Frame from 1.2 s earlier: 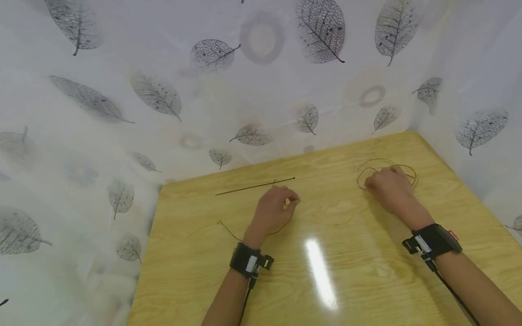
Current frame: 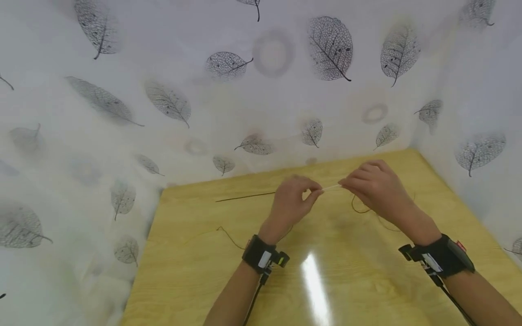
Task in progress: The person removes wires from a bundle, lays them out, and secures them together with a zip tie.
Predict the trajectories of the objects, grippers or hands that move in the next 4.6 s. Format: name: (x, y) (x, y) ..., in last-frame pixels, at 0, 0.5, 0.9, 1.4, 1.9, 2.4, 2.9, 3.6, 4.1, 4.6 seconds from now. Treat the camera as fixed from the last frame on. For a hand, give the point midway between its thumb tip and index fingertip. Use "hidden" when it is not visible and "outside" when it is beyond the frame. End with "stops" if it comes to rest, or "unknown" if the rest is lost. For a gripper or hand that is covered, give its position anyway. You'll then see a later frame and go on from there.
white wire: (333, 187) (304, 187) (286, 191) (273, 203) (254, 226) (246, 236) (255, 228) (274, 229) stops
red wire: (360, 206) (360, 206) (360, 206) (360, 206) (360, 206) (360, 206) (360, 206) (360, 206) (360, 206) (334, 195)
left hand: (322, 192) (261, 197) (225, 209) (183, 226) (200, 228) (202, 230) (200, 234) (212, 238) (213, 240) (238, 215)
right hand: (342, 185) (344, 181) (348, 177) (372, 183) (326, 205) (284, 230) (309, 223) (334, 222) (339, 215) (354, 199)

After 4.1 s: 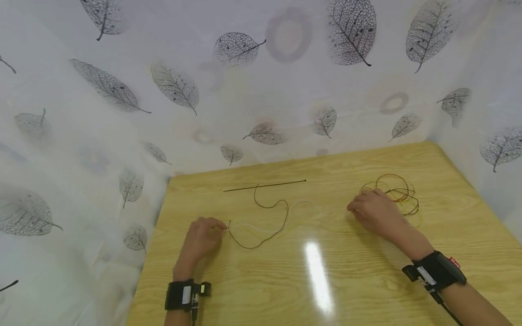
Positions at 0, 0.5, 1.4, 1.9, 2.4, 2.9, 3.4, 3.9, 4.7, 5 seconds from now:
red wire: (390, 188) (370, 195) (369, 193) (368, 184) (356, 184) (326, 180) (322, 180) (323, 181) (291, 224) (288, 228)
black wire: (403, 201) (403, 201) (403, 201) (403, 201) (403, 201) (403, 201) (375, 180) (402, 181) (370, 196) (370, 196)
left hand: (221, 232) (247, 207) (356, 202) (363, 193) (334, 194) (288, 196) (264, 198) (237, 204) (203, 235) (207, 237)
right hand: (352, 210) (368, 193) (369, 186) (372, 180) (373, 174) (369, 164) (384, 159) (410, 158) (366, 203) (362, 215)

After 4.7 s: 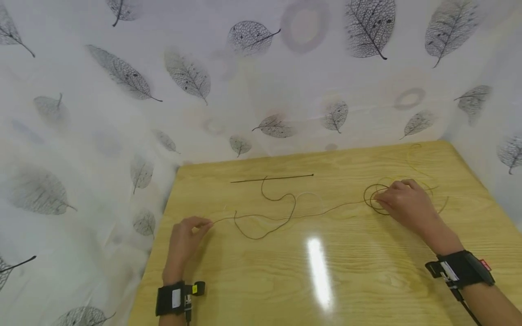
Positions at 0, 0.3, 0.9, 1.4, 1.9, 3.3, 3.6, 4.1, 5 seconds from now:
red wire: (298, 217) (296, 221) (293, 223) (289, 222) (265, 210) stops
black wire: (376, 197) (376, 197) (376, 197) (376, 197) (376, 197) (378, 190) (381, 189) (387, 199) (359, 179)
left hand: (210, 225) (214, 227) (221, 226) (224, 223) (227, 222) (344, 220) (353, 216) (366, 188) (315, 192)
right hand: (375, 200) (370, 212) (360, 213) (354, 205) (361, 204) (376, 206) (391, 195) (385, 181) (402, 168)

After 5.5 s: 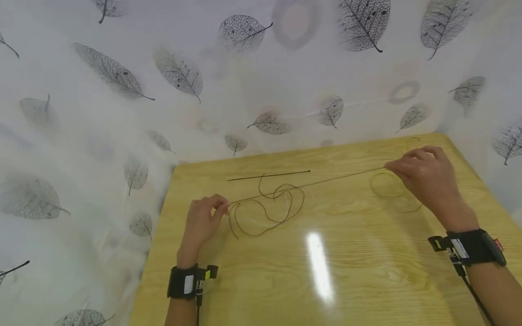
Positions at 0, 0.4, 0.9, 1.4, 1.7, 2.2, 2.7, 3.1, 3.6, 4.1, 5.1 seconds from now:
black wire: (307, 185) (258, 197) (260, 190) stops
yellow wire: (412, 161) (412, 161) (412, 161) (412, 161) (412, 161) (412, 161) (412, 161) (412, 161) (412, 161) (416, 167) (379, 170)
left hand: (228, 205) (193, 219) (210, 224) (212, 228) (211, 227) (210, 227) (210, 225) (211, 226) (215, 224) (240, 211) (340, 190)
right hand: (390, 166) (385, 178) (344, 191) (290, 209) (291, 208) (288, 208) (288, 209) (297, 201) (384, 184) (404, 185) (384, 170)

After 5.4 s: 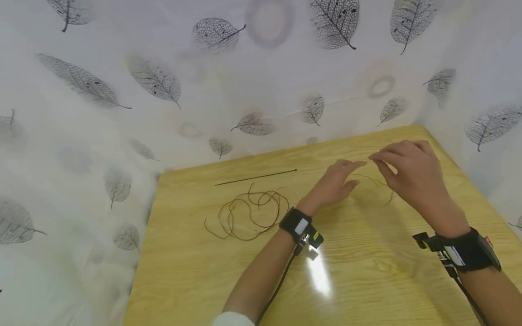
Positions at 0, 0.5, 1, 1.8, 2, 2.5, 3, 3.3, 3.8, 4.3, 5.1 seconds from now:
yellow wire: (366, 163) (366, 162) (327, 170) (271, 200) (270, 202) (268, 206) (269, 211) (272, 223) (276, 231) (285, 247) (285, 247)
yellow wire: (371, 188) (371, 188) (371, 188) (371, 188) (371, 188) (371, 188) (371, 188) (371, 188) (371, 188) (346, 184) (342, 183)
left hand: (360, 173) (358, 165) (295, 186) (207, 221) (202, 223) (203, 228) (210, 229) (217, 230) (217, 230) (220, 214) (272, 201)
right hand: (375, 159) (378, 162) (359, 160) (332, 183) (334, 187) (327, 202) (321, 208) (322, 215) (327, 213) (353, 191) (350, 175)

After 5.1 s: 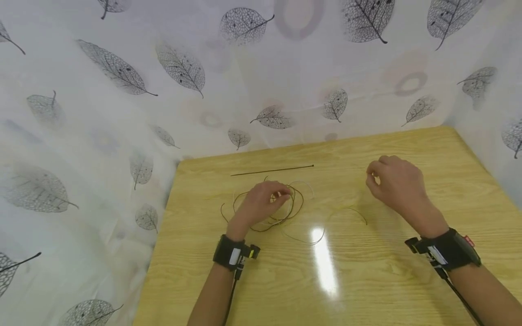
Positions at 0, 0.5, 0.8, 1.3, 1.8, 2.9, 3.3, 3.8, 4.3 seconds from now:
yellow wire: (365, 181) (332, 176) (317, 179) (286, 201) (283, 210) (281, 211) (275, 209) stops
left hand: (289, 195) (316, 177) (294, 185) (242, 212) (236, 222) (242, 222) (241, 212) (242, 208) (250, 204)
right hand: (372, 175) (342, 178) (337, 179) (333, 193) (334, 205) (325, 208) (311, 179) (304, 166) (309, 173)

